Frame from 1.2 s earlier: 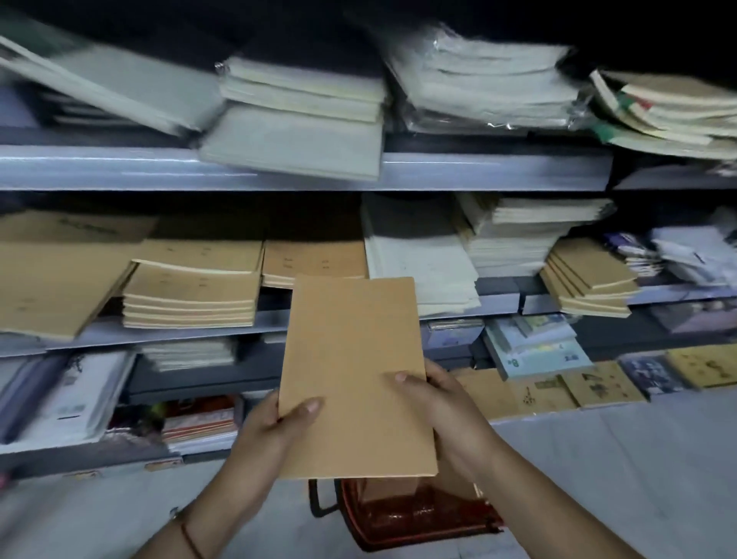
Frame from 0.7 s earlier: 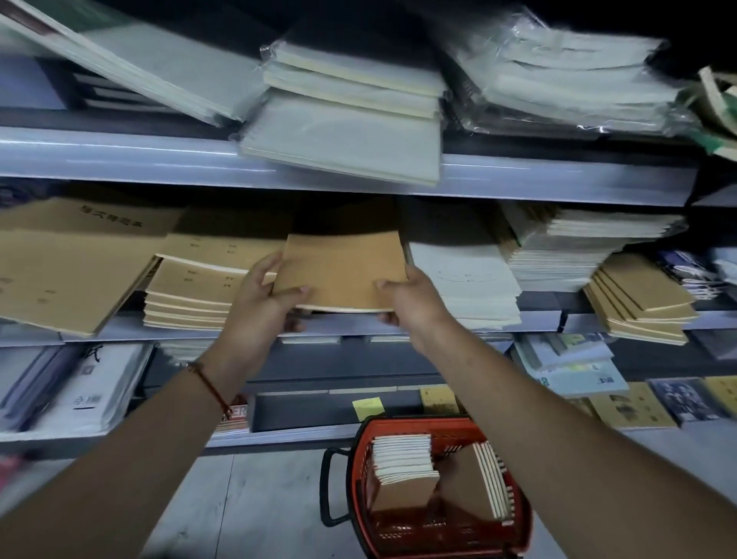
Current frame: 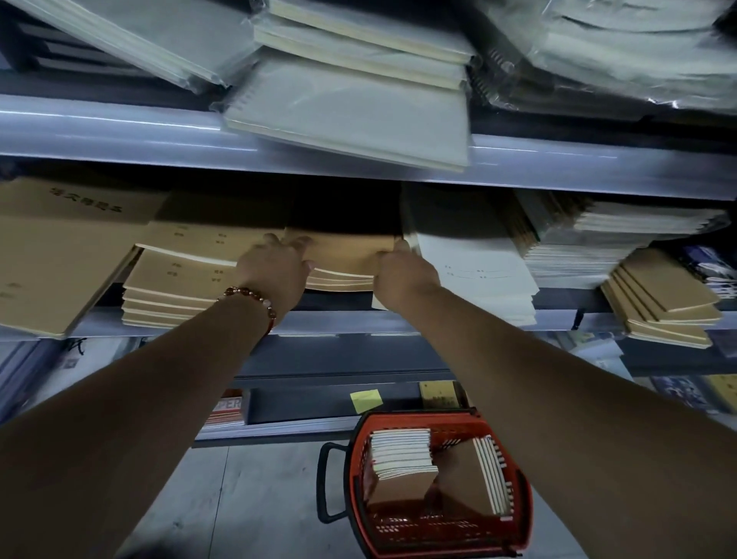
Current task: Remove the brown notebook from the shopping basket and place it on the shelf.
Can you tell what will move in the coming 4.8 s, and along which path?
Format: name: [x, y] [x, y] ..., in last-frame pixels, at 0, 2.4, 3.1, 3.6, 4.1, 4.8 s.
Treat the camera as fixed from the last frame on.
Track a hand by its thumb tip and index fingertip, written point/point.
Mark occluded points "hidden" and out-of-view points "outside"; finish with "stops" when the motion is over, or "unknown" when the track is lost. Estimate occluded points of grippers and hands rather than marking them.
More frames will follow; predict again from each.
plain brown notebook: [342, 246] hidden [353, 256] hidden hidden hidden
brown notebook with lined title: [403, 488] [419, 495] [404, 467] [343, 319] [340, 260] [333, 266]
left hand: [312, 260]/[307, 236] [389, 477]/[397, 474] [390, 519]/[387, 491] [316, 392]/[315, 374] [316, 277]/[287, 235] [353, 344]/[338, 330]
right hand: [393, 281]/[383, 261] [443, 508]/[446, 488] [463, 500]/[453, 475] [396, 330]/[389, 314] [388, 287]/[387, 266] [381, 406]/[378, 376]

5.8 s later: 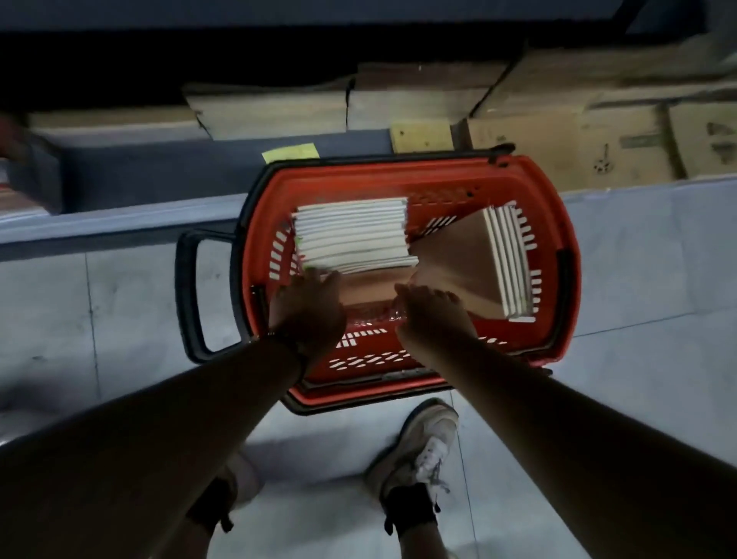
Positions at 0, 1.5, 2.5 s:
brown notebook with lined title: [371, 286] [391, 306] hidden
left hand: [335, 302]/[334, 276] [329, 300]/[347, 287] unknown
right hand: [408, 320]/[396, 283] [395, 325]/[412, 300] unknown

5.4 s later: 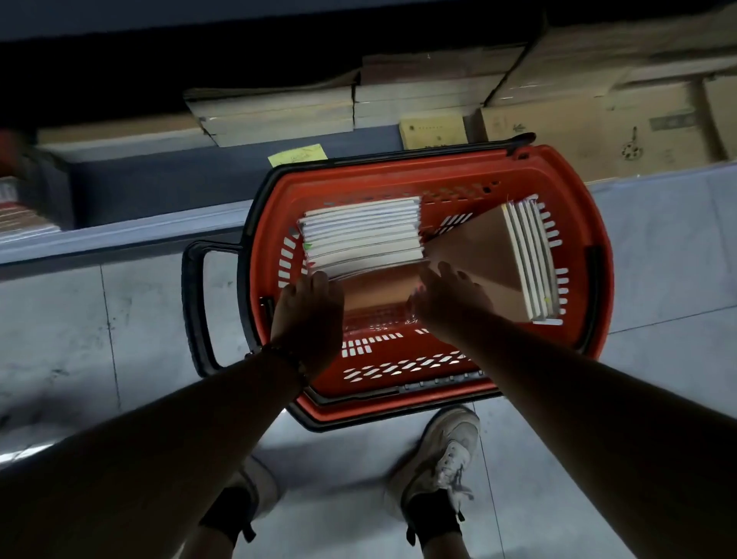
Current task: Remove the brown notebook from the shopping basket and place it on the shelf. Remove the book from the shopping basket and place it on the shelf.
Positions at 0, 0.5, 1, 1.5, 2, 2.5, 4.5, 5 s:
brown English exercise notebook: [378, 287] [380, 303] [394, 307] hidden hidden hidden hidden hidden
purple and white University Library book: hidden [372, 285] [372, 285] [372, 285] [372, 285] [372, 285] [372, 285] [384, 296]
right hand: [421, 292]/[420, 265] [421, 309]/[413, 304] [439, 315]/[449, 255] [507, 254]/[497, 195] unknown

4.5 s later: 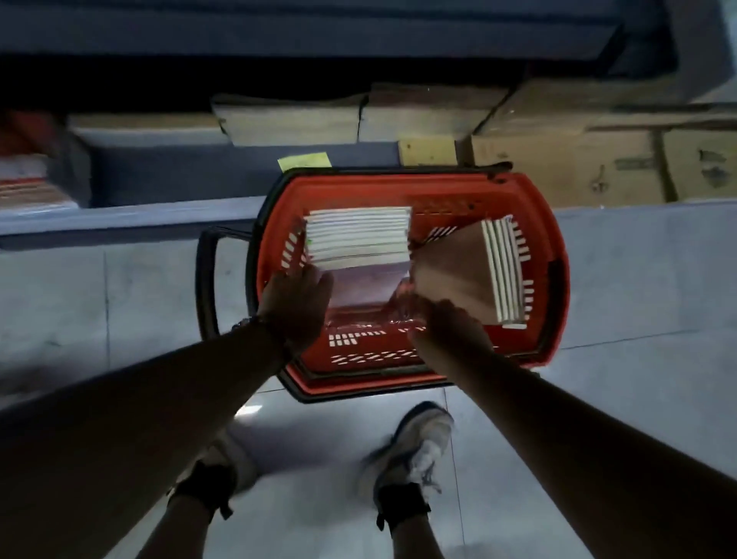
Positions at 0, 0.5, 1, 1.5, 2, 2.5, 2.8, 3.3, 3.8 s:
purple and white University Library book: [366, 286] [373, 293] [378, 299] [428, 226] hidden hidden hidden hidden hidden
left hand: [326, 294]/[321, 275] [338, 294]/[335, 284] [364, 284]/[366, 271] [351, 106]/[354, 107] unknown
right hand: [416, 324]/[409, 299] [404, 300]/[406, 264] [401, 314]/[411, 276] [555, 281]/[520, 232] unknown

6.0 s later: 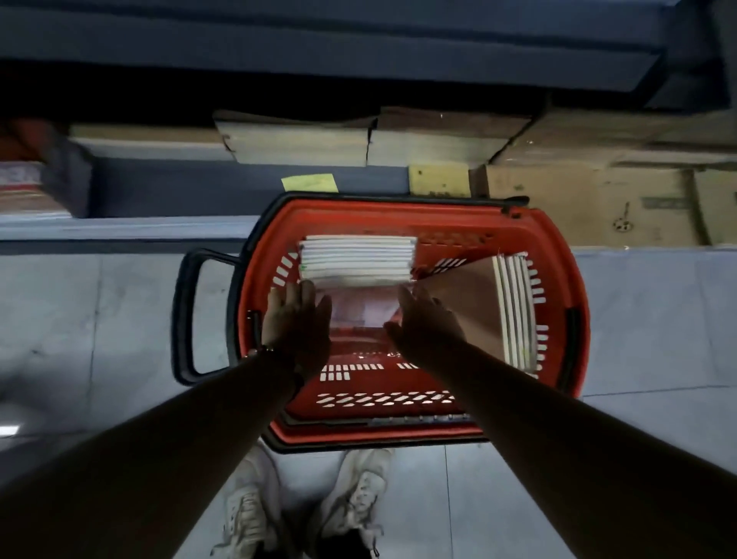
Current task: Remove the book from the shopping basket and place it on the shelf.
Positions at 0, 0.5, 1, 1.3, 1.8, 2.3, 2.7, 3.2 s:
book with pagoda cover: [363, 307] [367, 300] [370, 339] [386, 335] hidden hidden hidden hidden
left hand: [327, 324]/[324, 292] [316, 321]/[319, 308] [333, 327]/[336, 326] [330, 314]/[345, 299] unknown
right hand: [391, 322]/[399, 288] [402, 327]/[401, 305] [389, 362]/[404, 327] [411, 362]/[414, 338] unknown

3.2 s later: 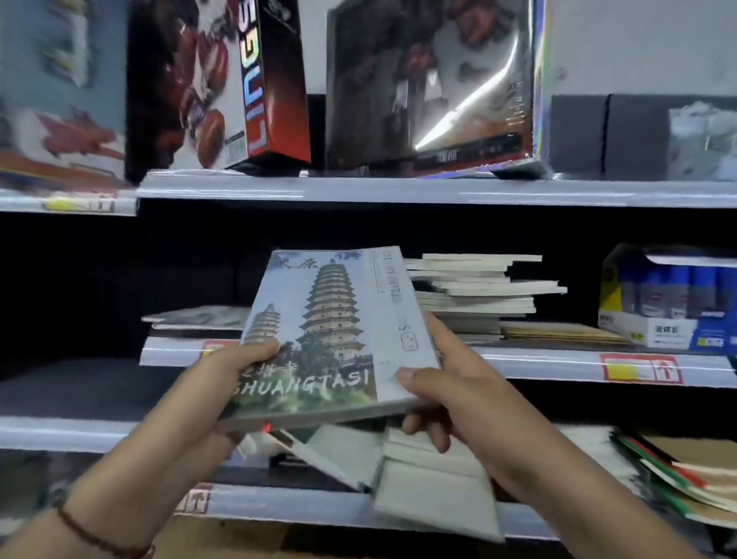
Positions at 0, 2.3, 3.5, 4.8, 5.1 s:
book with pagoda cover: [330, 337] hidden hidden hidden [332, 278]
left hand: [287, 351]/[291, 352] outside outside outside outside
right hand: [400, 371]/[390, 303] outside outside outside outside

